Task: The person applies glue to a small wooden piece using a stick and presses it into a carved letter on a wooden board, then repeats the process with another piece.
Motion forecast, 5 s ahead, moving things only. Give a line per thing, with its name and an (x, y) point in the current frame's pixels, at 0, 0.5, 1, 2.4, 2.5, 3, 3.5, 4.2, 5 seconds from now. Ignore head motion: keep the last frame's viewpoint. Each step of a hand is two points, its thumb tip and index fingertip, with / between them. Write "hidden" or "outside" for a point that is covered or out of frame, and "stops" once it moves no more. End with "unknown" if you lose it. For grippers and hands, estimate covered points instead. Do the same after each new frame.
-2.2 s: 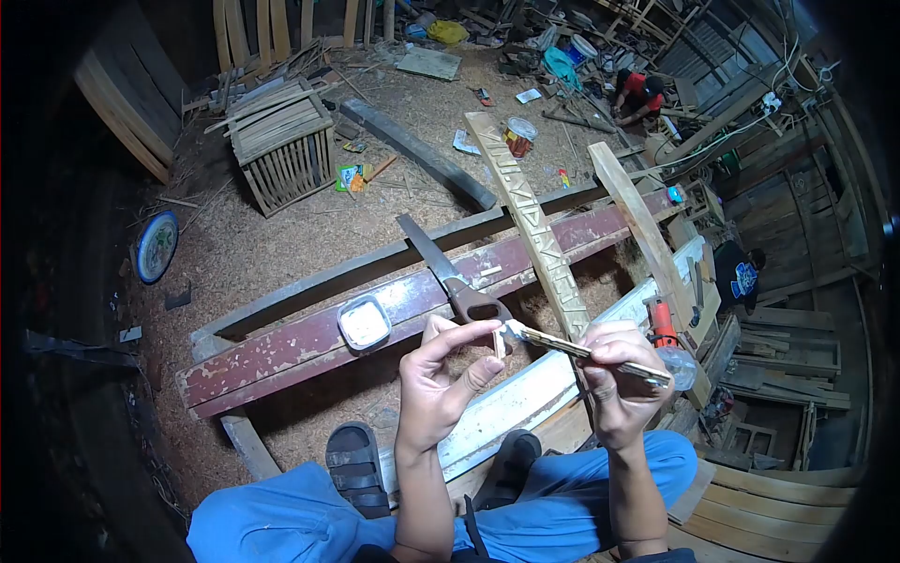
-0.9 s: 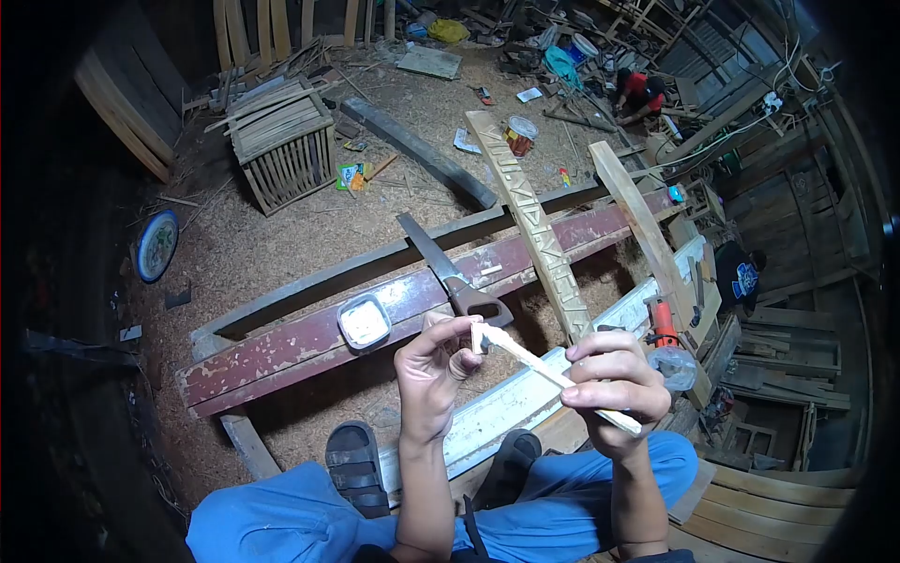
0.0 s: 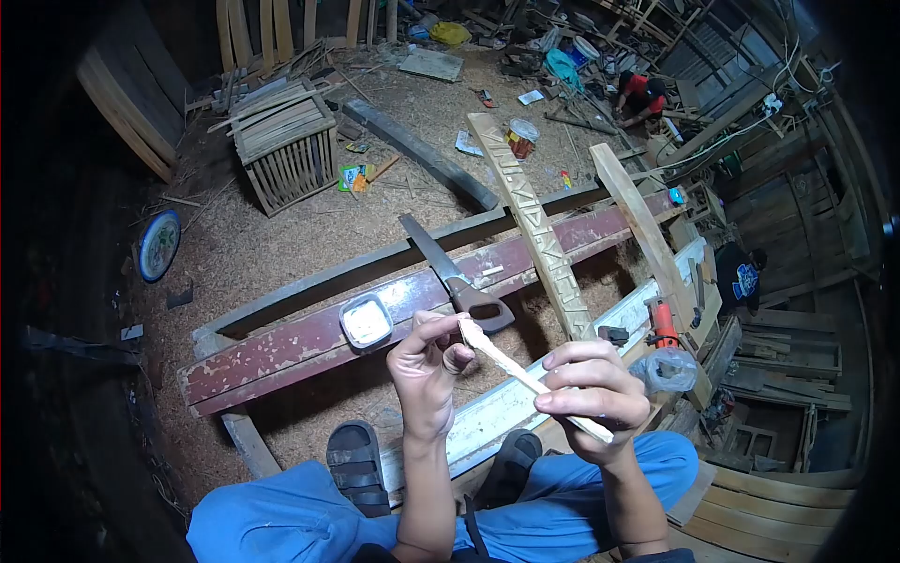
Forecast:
thin wooden glue stick: (537, 386) (555, 370) (552, 377) (548, 346) (558, 337) (548, 347) (554, 348) (562, 344) (577, 343)
small pale wooden piece: (467, 332) (470, 332) (475, 332) (474, 341) (476, 345) (470, 345) (474, 346) (480, 346) (490, 349)
left hand: (466, 351)/(459, 314) (475, 347)/(465, 312) (477, 349)/(467, 314) (474, 375)/(464, 327) (474, 375)/(466, 328) (472, 373)/(463, 326) (471, 379)/(470, 330) (478, 372)/(473, 330) (497, 371)/(486, 332)
right hand: (537, 410)/(530, 394) (545, 391)/(549, 377) (541, 395)/(549, 382) (572, 351)/(565, 327) (582, 345)/(577, 322) (578, 353)/(571, 330) (577, 355)/(573, 331) (581, 351)/(579, 331) (589, 355)/(591, 334)

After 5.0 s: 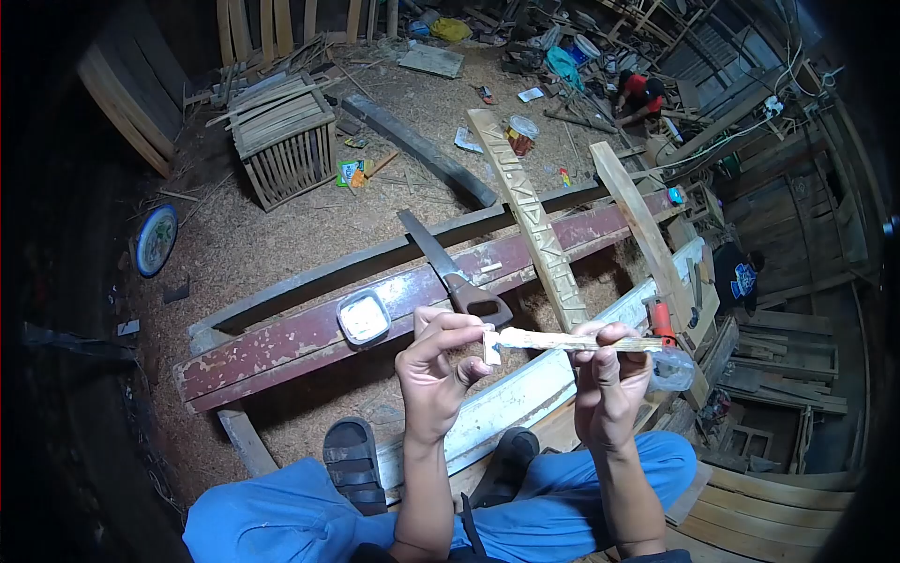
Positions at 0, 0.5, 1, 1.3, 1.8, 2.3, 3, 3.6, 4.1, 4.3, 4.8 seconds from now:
thin wooden glue stick: (579, 342) (571, 312) (403, 306) (394, 316) (386, 323) stops
small pale wooden piece: (491, 348) (475, 341) (314, 315) (329, 315) (420, 295) (444, 295) (467, 285) (430, 294) (449, 310) (509, 323) (628, 346)
left hand: (498, 369)/(487, 330) (479, 359)/(472, 327) (313, 316)/(308, 311) (328, 314)/(326, 310) (421, 303)/(413, 289) (442, 303)/(439, 287) (446, 298)/(442, 274) (426, 301)/(421, 283) (445, 314)/(441, 294) (504, 329)/(504, 308) (591, 358)/(588, 335)
right hand: (591, 354)/(593, 333) (593, 323)/(589, 300) (392, 305)/(395, 302) (384, 314)/(399, 302) (426, 317)/(424, 295) (444, 315)/(445, 295) (464, 293)/(474, 286) (432, 303)/(448, 282) (461, 323)/(461, 294) (520, 335)/(522, 309) (625, 350)/(630, 344)

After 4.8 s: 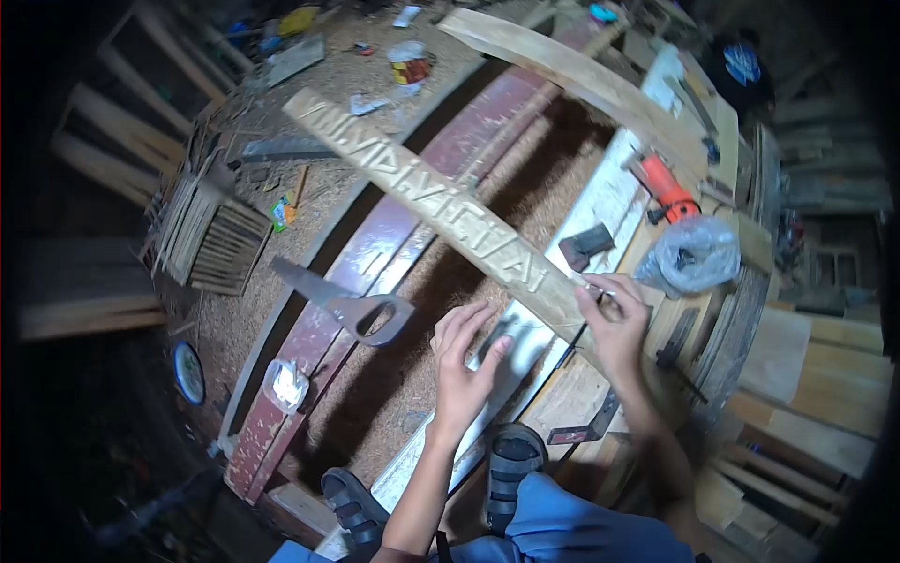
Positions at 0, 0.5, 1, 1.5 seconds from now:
small pale wooden piece: (584, 283) (558, 277) stops
left hand: (511, 340)/(493, 307) (540, 305)/(536, 277) (542, 295)/(538, 273) (541, 295)/(543, 275)
right hand: (581, 291)/(587, 277) (564, 283)/(569, 276) stops

